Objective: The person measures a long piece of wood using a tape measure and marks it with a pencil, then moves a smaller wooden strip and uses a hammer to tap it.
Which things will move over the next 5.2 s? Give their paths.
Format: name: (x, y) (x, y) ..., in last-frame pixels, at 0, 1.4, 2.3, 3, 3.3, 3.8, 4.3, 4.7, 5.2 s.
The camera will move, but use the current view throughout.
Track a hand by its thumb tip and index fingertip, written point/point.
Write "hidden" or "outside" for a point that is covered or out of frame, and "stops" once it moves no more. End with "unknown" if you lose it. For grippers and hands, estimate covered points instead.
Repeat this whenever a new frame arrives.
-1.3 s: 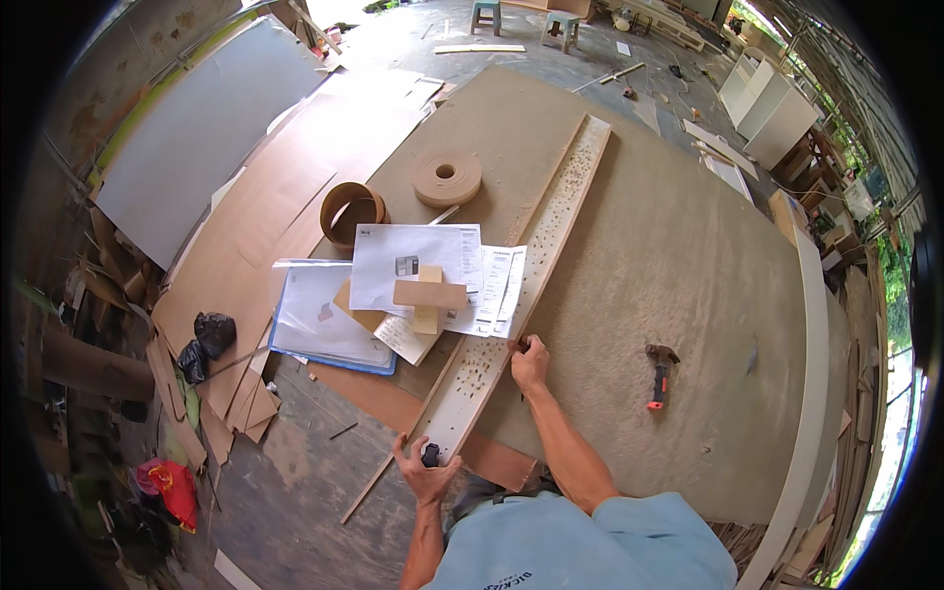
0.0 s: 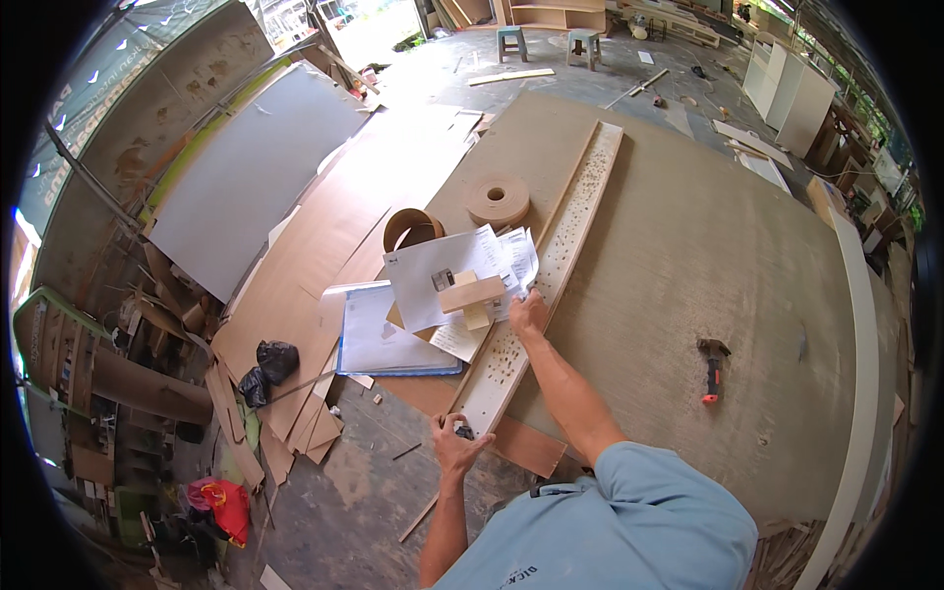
long white board with wooden edges: (552, 265) (555, 278) (554, 271) (547, 267) (532, 289) (554, 271) stops
paper sheets with dark printed drawing: (516, 263) (536, 258) (508, 158) (462, 226) (453, 221) stops
crossed wooden blocks: (470, 295) (470, 295) (470, 295) (470, 295) (470, 295) (471, 302) (443, 260) stops
right hand: (516, 296)/(530, 293) (558, 277)/(564, 283) (532, 152)/(534, 162) (510, 206)/(511, 212) (509, 233)/(518, 229) (493, 319)/(503, 301) (466, 273)/(479, 253) (497, 268)/(497, 265) (545, 326)/(548, 323)

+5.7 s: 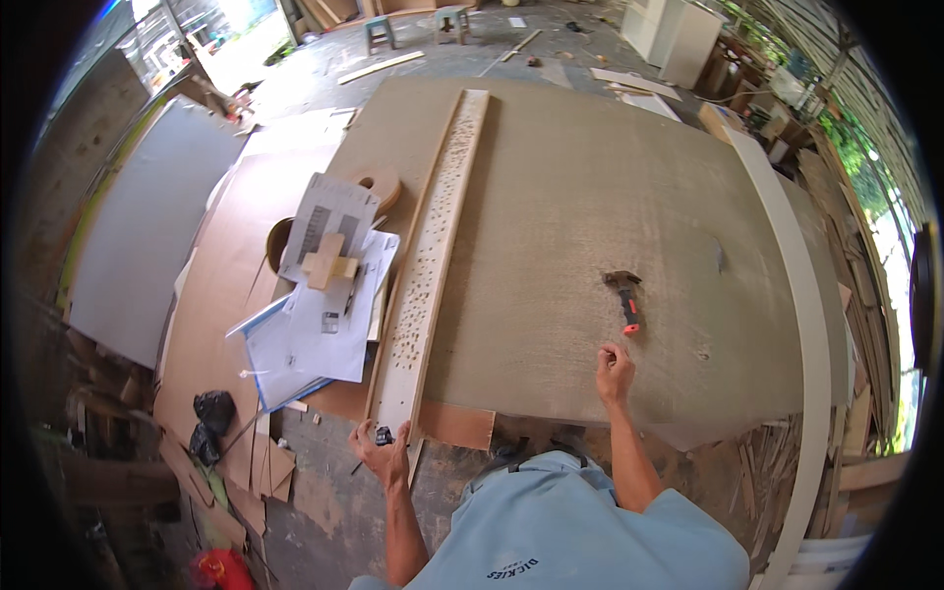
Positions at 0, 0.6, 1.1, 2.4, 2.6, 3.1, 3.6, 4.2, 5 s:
black tape measure with yellow blade: (383, 435) (395, 446) (416, 450) (657, 379) (674, 380) (777, 328) (758, 309) (748, 284) (743, 278)
left hand: (409, 425)/(369, 421) (418, 438)/(398, 426) (438, 448)/(417, 436) (651, 373)/(643, 369) (662, 372)/(656, 370) (494, 282)/(495, 284) (607, 268)/(604, 270) (601, 252)/(601, 251) (590, 248)/(592, 249)
right hand: (599, 353)/(598, 347) (432, 341)/(421, 331) (460, 346)/(444, 338) (654, 389)/(651, 357) (671, 389)/(668, 357) (759, 341)/(760, 328) (751, 315)/(750, 308) (741, 289)/(740, 282) (737, 284)/(737, 278)

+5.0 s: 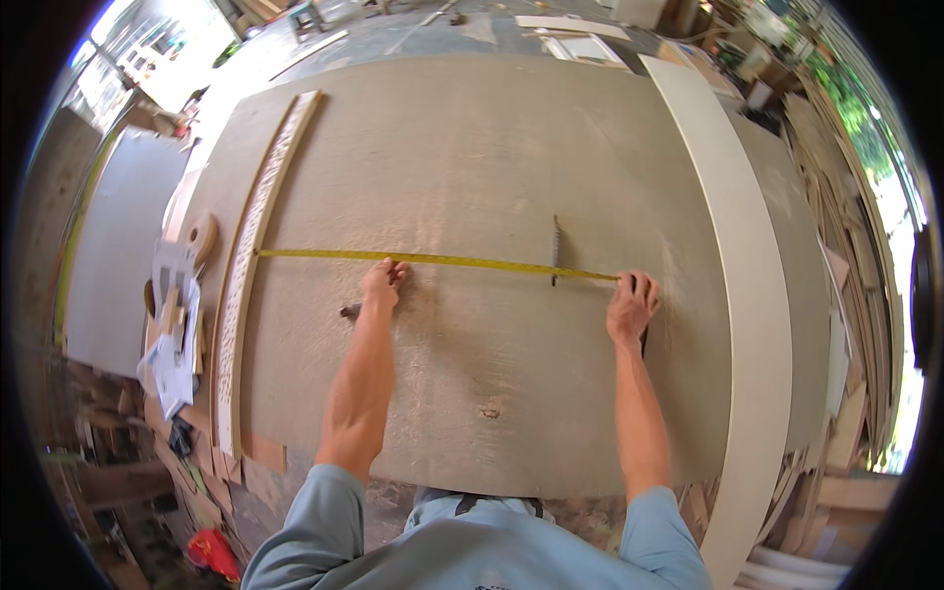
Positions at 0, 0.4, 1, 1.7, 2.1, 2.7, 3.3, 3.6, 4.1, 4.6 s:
long white board with wooden edges: (243, 254) (243, 254) (243, 254) (243, 254) (238, 245) (248, 255) (242, 235) (235, 234) stops
left hand: (388, 256)/(392, 257) (382, 257)/(385, 257) (381, 253)/(384, 252) (289, 311)/(280, 306) (230, 391)/(211, 393) (240, 364)/(229, 373) (230, 358)/(218, 363) stops

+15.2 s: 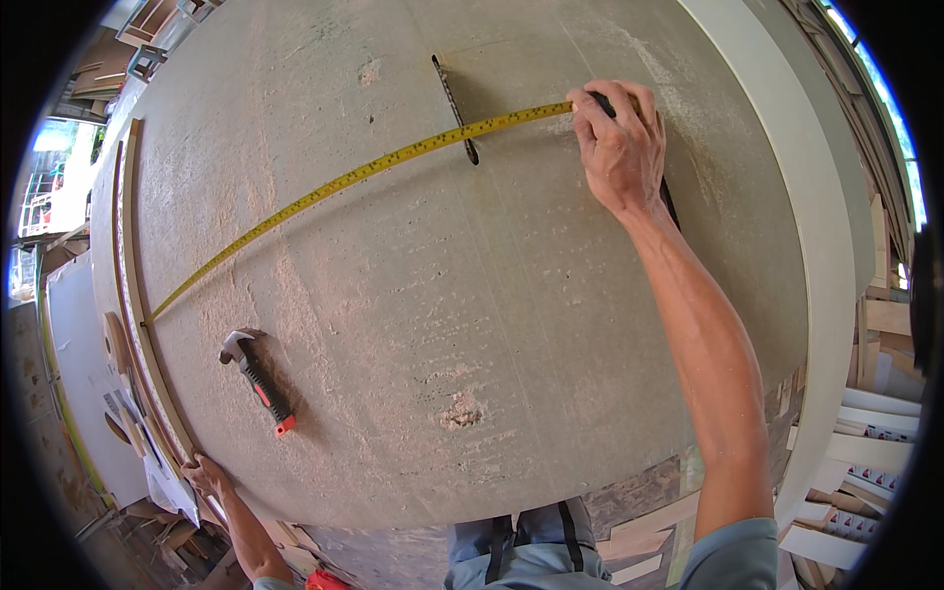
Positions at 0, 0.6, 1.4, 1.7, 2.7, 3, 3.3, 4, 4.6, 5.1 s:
long white board with wooden edges: (134, 324) (133, 326) (133, 324) (132, 324) (133, 324) (133, 324) (133, 324) (134, 325) (145, 324) (158, 365)
black tape measure with yellow blade: (602, 103) (601, 103) (601, 103) (600, 104) (600, 103) (600, 102) (600, 102) (601, 105) (615, 104) (667, 304)
left hand: (194, 453)/(186, 462) (193, 454)/(187, 463) (193, 452)/(186, 462) (193, 453)/(186, 463) (193, 454)/(187, 464) (193, 454)/(187, 463) (193, 452)/(186, 462) (195, 454)/(188, 463) (202, 444)/(198, 452) (214, 426)/(201, 433)

